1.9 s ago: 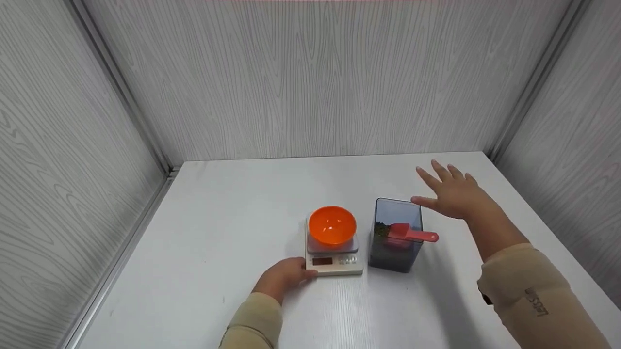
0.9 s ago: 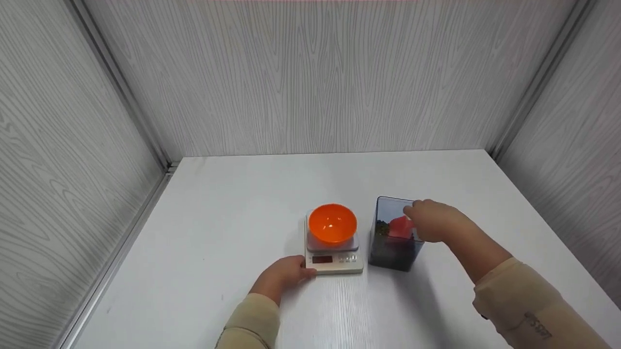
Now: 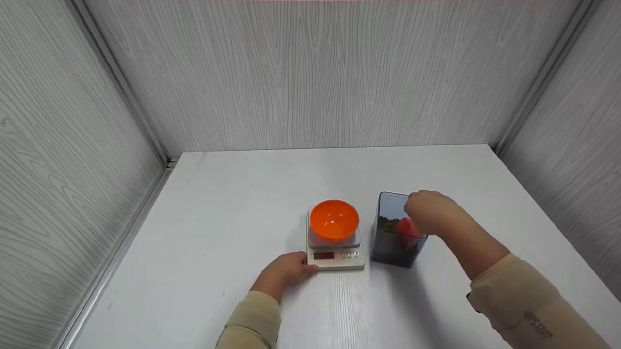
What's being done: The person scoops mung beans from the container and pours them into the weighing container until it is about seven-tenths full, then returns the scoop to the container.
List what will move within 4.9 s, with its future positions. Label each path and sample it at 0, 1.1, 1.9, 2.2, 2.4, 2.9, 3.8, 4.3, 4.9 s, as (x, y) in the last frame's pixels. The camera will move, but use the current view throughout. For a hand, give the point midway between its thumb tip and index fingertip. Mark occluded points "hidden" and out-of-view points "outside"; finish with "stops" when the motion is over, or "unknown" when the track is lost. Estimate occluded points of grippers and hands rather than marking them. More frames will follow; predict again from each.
right hand: (416, 216) (402, 225) (397, 226) (403, 228) (402, 228) (402, 227) (405, 227) (411, 227) (418, 225)

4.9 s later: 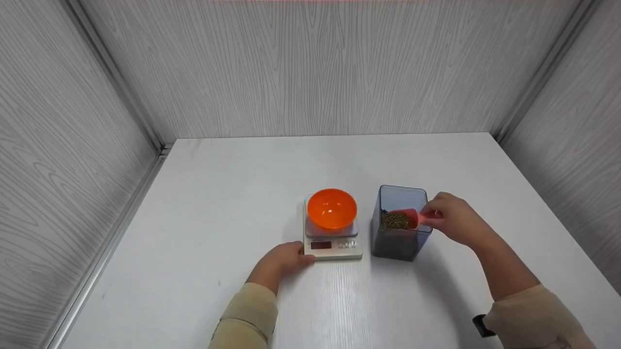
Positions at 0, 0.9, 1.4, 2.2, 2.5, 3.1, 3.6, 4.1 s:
red plastic scoop: (408, 219) (414, 216) (416, 212) (403, 201) (381, 198) (368, 197) stops
right hand: (417, 215) (427, 214) (428, 213) (414, 200) (394, 197) (379, 195) stops

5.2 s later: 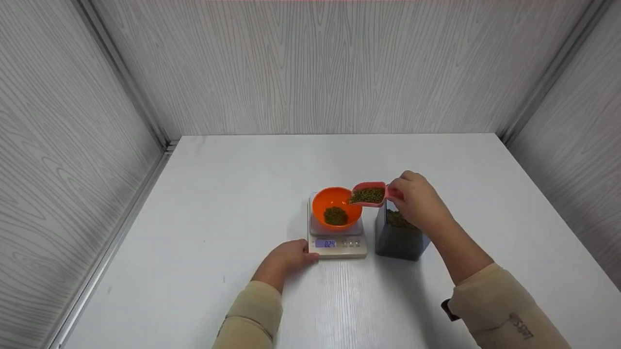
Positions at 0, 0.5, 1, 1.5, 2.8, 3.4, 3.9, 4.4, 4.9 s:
red plastic scoop: (374, 194) (372, 195) (371, 195) (370, 195) (366, 195) (365, 195) (364, 198) (374, 187) (415, 188)
right hand: (384, 191) (383, 191) (382, 191) (381, 191) (375, 192) (374, 193) (372, 194) (386, 185) (430, 181)

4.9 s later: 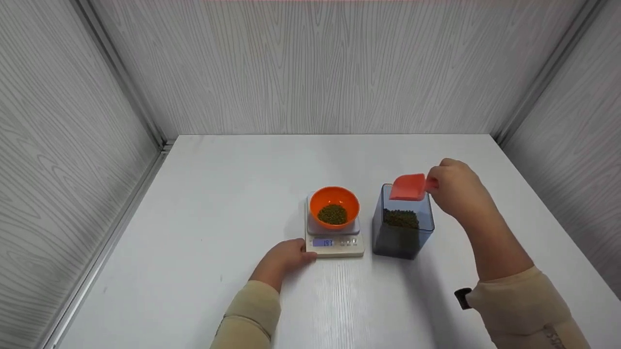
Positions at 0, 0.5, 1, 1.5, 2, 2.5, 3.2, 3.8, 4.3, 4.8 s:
red plastic scoop: (411, 187) (408, 214) (400, 213) (398, 211) (394, 210) (395, 211) (396, 210) (401, 210) (406, 211) (412, 210)
right hand: (426, 181) (417, 206) (406, 204) (404, 200) (399, 200) (401, 201) (402, 200) (408, 202) (417, 204) (424, 204)

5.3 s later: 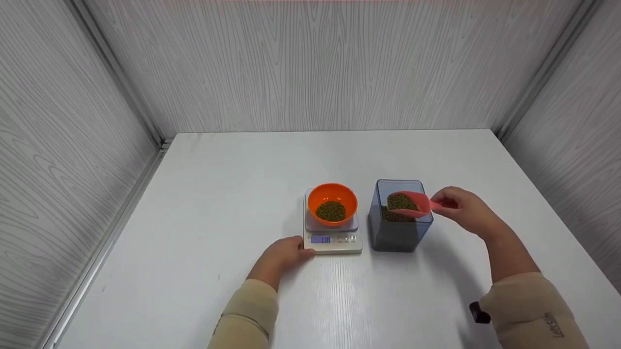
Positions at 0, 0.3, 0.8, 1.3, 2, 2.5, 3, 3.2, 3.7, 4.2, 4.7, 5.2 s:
red plastic scoop: (415, 204) (416, 203) (415, 203) (405, 194) (374, 194) (370, 196) (368, 195) stops
right hand: (426, 201) (426, 203) (426, 201) (417, 193) (386, 191) (380, 192) (379, 192) stops

